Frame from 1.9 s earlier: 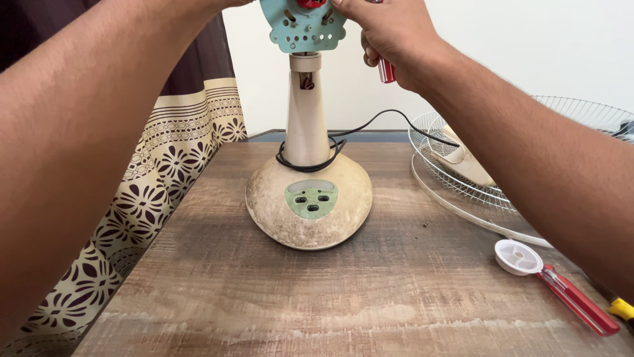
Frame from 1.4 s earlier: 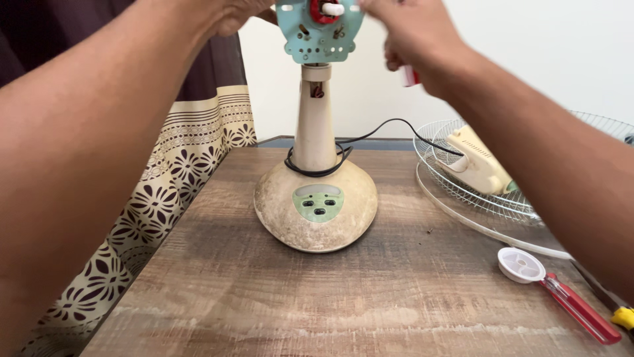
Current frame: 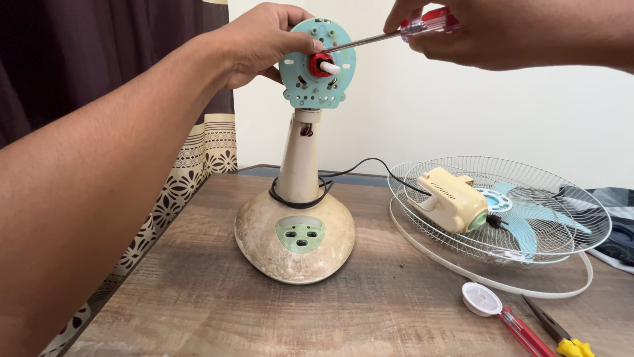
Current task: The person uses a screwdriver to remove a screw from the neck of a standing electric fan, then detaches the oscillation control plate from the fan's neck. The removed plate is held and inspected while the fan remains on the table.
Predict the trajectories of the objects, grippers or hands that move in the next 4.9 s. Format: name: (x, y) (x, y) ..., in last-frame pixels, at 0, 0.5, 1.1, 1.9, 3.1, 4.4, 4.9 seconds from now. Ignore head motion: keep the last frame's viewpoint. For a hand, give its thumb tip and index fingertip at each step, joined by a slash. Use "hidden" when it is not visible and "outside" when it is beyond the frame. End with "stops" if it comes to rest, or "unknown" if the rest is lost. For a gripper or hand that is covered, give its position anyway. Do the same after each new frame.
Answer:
red-handled screwdriver with long steel shaft: (400, 32) (399, 29) (381, 15) (392, 22) (394, 20) (387, 42) (392, 68)
left hand: (325, 51)/(324, 39) (317, 50)/(323, 36) (316, 53)/(322, 41) (314, 58)/(323, 46) (313, 60)/(321, 49) (319, 61)/(322, 32) (322, 61)/(322, 31)
right hand: (410, 46)/(408, 34) (412, 48)/(406, 31) (386, 24)/(382, 14) (406, 21)/(420, 18) (391, 19)/(403, 16) (394, 45)/(412, 48) (385, 81)/(406, 89)

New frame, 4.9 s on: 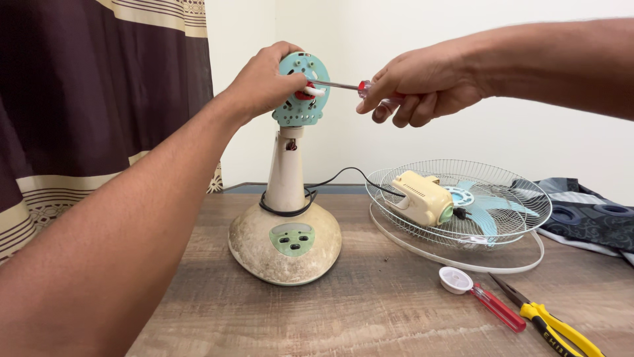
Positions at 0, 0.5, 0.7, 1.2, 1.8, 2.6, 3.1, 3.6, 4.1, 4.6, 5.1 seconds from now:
red-handled screwdriver with long steel shaft: (363, 88) (366, 88) (365, 82) (357, 69) (361, 79) (362, 80) (353, 85) (354, 94) (351, 89) stops
right hand: (358, 99)/(375, 104) (359, 78)/(373, 101) (367, 59)/(374, 93) (360, 76)/(375, 69) (363, 82)/(375, 94) (358, 60)/(363, 92) (352, 67)/(351, 97) (357, 80)/(356, 102) (354, 79)/(357, 99) (349, 97)/(343, 90) (343, 82)/(330, 85)

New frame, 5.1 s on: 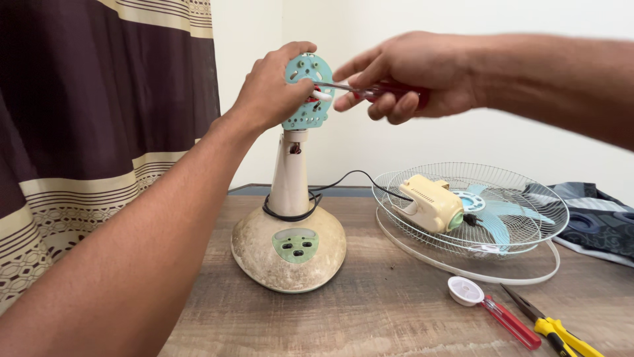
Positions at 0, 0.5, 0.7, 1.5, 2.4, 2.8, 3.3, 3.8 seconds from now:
red-handled screwdriver with long steel shaft: (365, 92) (355, 84) (375, 96) (366, 238) (360, 239) stops
fan motor head with light blue plate: (306, 91) (305, 93) (312, 93) (326, 92) stops
left hand: (302, 87)/(309, 50) (302, 88)/(310, 51) (310, 89)/(314, 44) (346, 104)/(336, 98) (352, 96)/(332, 94) (342, 100)/(344, 94) (350, 104)/(352, 102) (358, 99)/(353, 99)
right hand: (352, 85)/(338, 89) (347, 66)/(332, 79) (379, 75)/(355, 83) (361, 231)/(360, 220) (353, 235)/(351, 221) stops

